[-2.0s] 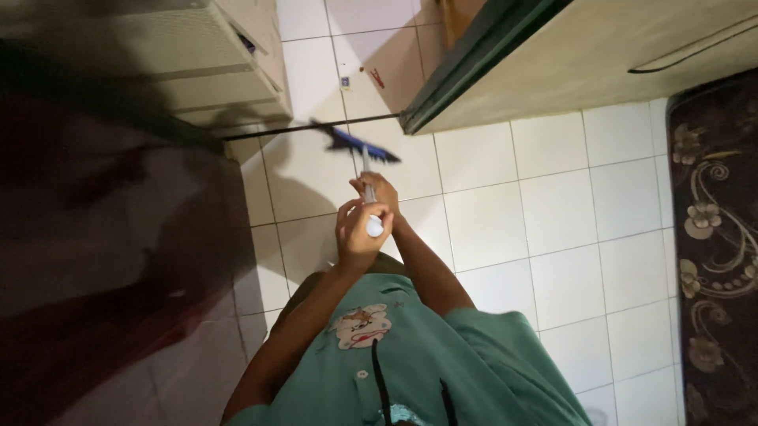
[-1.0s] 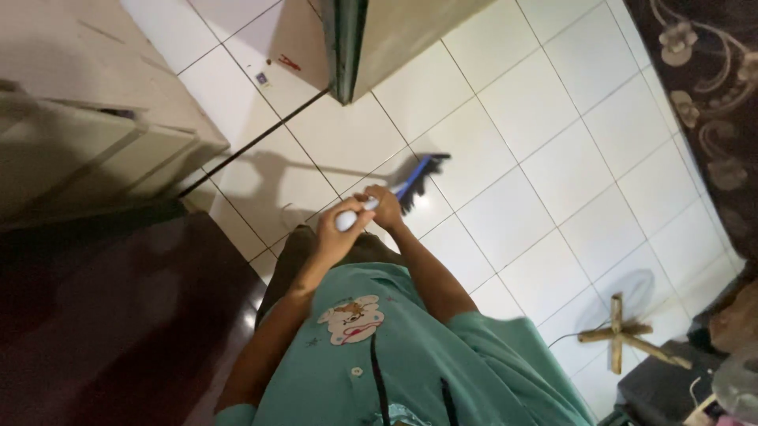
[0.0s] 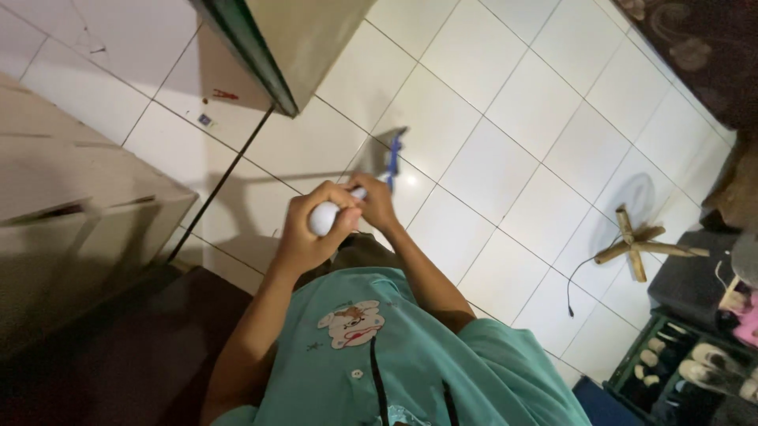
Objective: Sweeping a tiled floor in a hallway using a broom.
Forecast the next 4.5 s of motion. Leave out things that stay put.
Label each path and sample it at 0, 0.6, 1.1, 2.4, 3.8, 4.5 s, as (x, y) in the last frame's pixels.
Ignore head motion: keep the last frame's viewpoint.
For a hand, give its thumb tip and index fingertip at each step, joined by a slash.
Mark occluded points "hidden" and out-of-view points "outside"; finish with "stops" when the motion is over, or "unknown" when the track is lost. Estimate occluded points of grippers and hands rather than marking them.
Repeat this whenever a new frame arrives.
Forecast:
blue broom with white handle: (361, 192) (381, 157) (299, 177) (235, 200) (314, 201) (509, 243)
left hand: (354, 208)/(347, 212) (394, 202)/(383, 202) (352, 208)/(338, 211) (270, 256)/(273, 243) (384, 270)/(386, 265) (516, 257)/(521, 252)
right hand: (344, 197)/(349, 187) (361, 162)/(369, 163) (300, 176)/(302, 181) (231, 207)/(243, 203) (303, 213)/(314, 211) (481, 230)/(501, 224)

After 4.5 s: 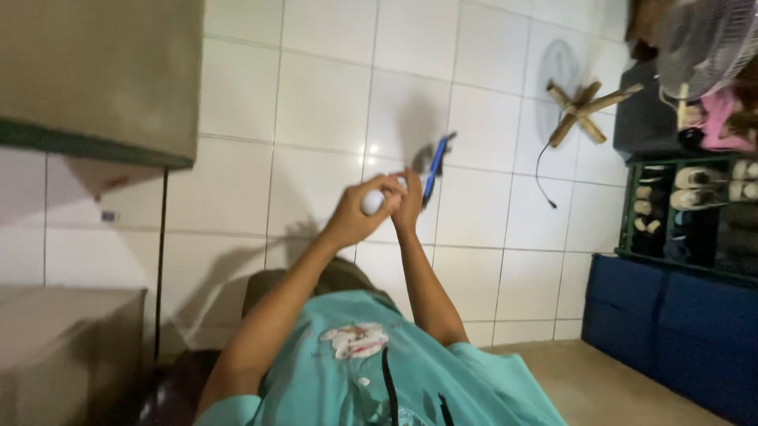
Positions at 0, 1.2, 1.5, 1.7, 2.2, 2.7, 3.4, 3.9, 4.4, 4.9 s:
blue broom with white handle: (403, 186) (175, 231) (117, 258) (60, 297) (95, 284) (10, 380) (192, 304) (256, 347) (363, 329) (305, 320)
left hand: (396, 201)/(399, 193) (230, 240)/(221, 231) (167, 276)/(156, 269) (113, 350)/(81, 334) (120, 307)/(110, 303) outside (194, 307)/(179, 314) (242, 421)/outside (353, 318)/(343, 338) (339, 322)/(327, 338)
right hand: (384, 184)/(400, 168) (189, 213)/(196, 218) (147, 247)/(160, 244) (107, 260)/(101, 264) (135, 272)/(132, 263) (77, 346)/(72, 346) (214, 290)/(215, 292) (270, 322)/(264, 317) (374, 295)/(366, 295) (310, 307)/(297, 304)

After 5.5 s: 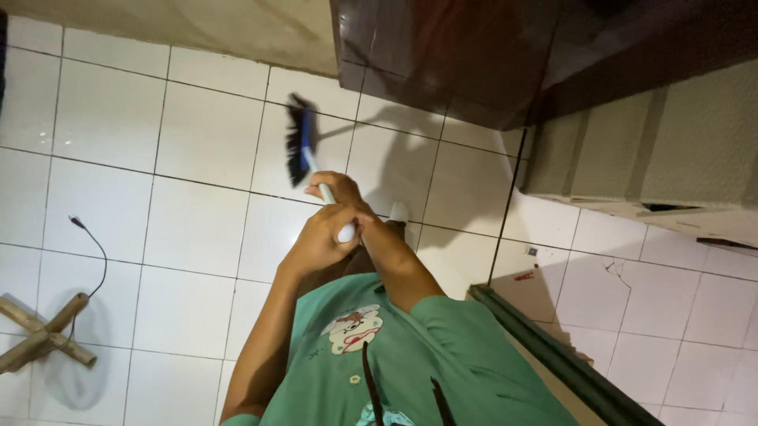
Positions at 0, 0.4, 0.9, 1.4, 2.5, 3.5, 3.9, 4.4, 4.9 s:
blue broom with white handle: (319, 179) (408, 159) (512, 172) (590, 163) (609, 149) (592, 162) (605, 180) (591, 182) (583, 229)
left hand: (359, 232)/(364, 217) (401, 204)/(417, 190) (540, 212)/(560, 205) (621, 213)/(644, 207) (634, 173)/(646, 167) (638, 162)/(654, 150) (683, 170)/(707, 158) (626, 221)/(652, 219) (609, 219)/(615, 220)
right hand: (304, 191)/(312, 187) (382, 165)/(392, 166) (480, 175)/(484, 172) (542, 164)/(543, 163) (572, 148)/(572, 150) (555, 160)/(557, 158) (549, 173)/(558, 170) (541, 178)/(544, 184) (545, 215)/(544, 224)

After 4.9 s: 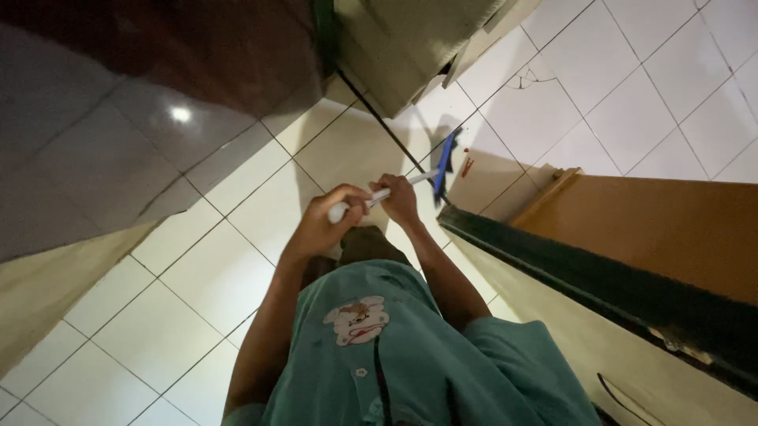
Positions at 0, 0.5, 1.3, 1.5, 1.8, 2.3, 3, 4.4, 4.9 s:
blue broom with white handle: (388, 191) (283, 211) (173, 352) (90, 415) outside outside outside outside (95, 400)
dark brown glossy wooden door: (142, 118) (142, 118) (142, 118) (142, 118) (142, 118) outside outside (254, 328) (307, 339)
left hand: (361, 207)/(369, 199) (319, 246)/(316, 230) outside outside outside outside outside outside outside
right hand: (372, 185)/(382, 190) (276, 231)/(265, 219) (183, 308)/(194, 303) (95, 390)/(86, 382) outside outside outside outside/(240, 416) (136, 355)/(147, 337)

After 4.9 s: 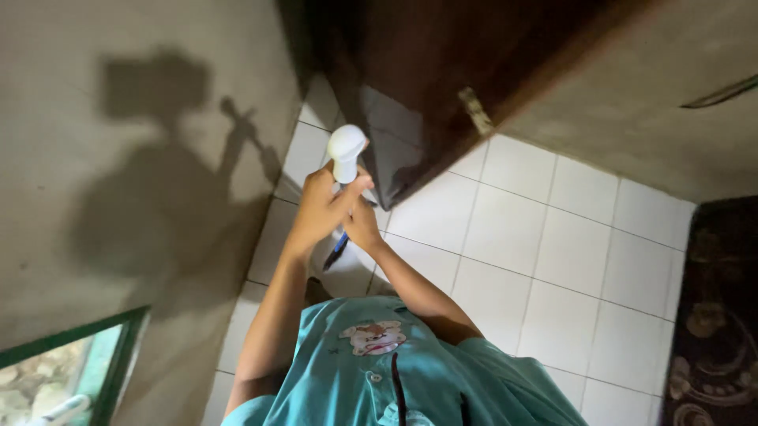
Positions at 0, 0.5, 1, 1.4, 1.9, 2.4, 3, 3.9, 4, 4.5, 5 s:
blue broom with white handle: (343, 195) (284, 146) (305, 120) (295, 100) (307, 92) (294, 76) (306, 127) (288, 163) (294, 165) (292, 157) (317, 173)
left hand: (365, 177)/(365, 149) (307, 156)/(308, 126) (322, 153)/(329, 138) (309, 110)/(315, 98) (327, 120)/(333, 107) (323, 109)/(329, 96) (314, 162)/(320, 149) (310, 185)/(313, 181) (313, 184)/(315, 178) (307, 178)/(311, 170) (326, 205)/(330, 196)
right hand: (338, 205)/(339, 190) (279, 159)/(282, 151) (302, 152)/(304, 147) (285, 125)/(294, 126) (316, 111)/(309, 105) (299, 107)/(297, 96) (298, 158)/(302, 153) (289, 186)/(287, 172) (307, 192)/(294, 175) (282, 181)/(277, 174) (305, 190)/(315, 185)

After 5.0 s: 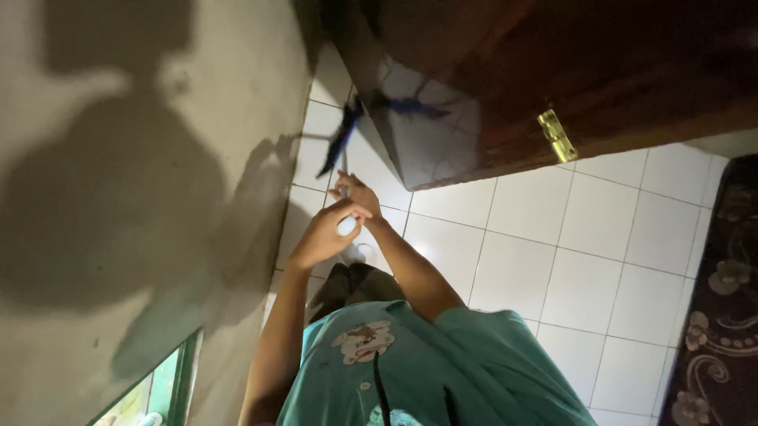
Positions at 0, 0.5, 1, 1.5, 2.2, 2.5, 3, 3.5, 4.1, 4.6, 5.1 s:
blue broom with white handle: (345, 180) (380, 246) (331, 244) (349, 295) (311, 314) (357, 322) (310, 311) (372, 293) (394, 361) (339, 352) (415, 329)
left hand: (363, 225)/(367, 215) (378, 271)/(383, 264) (369, 286)/(374, 276) (335, 336)/(342, 327) (331, 361)/(333, 353) (344, 361)/(350, 353) (352, 355)/(356, 347) (388, 354)/(396, 345) (391, 416)/(399, 407) (389, 385)/(391, 378) (423, 380)/(429, 369)
right hand: (329, 193)/(339, 185) (364, 249)/(361, 247) (318, 253)/(325, 249) (334, 285)/(342, 280) (298, 314)/(310, 308) (340, 312)/(350, 307) (292, 310)/(300, 302) (353, 285)/(364, 284) (370, 332)/(377, 333) (324, 347)/(330, 340) (400, 326)/(400, 320)

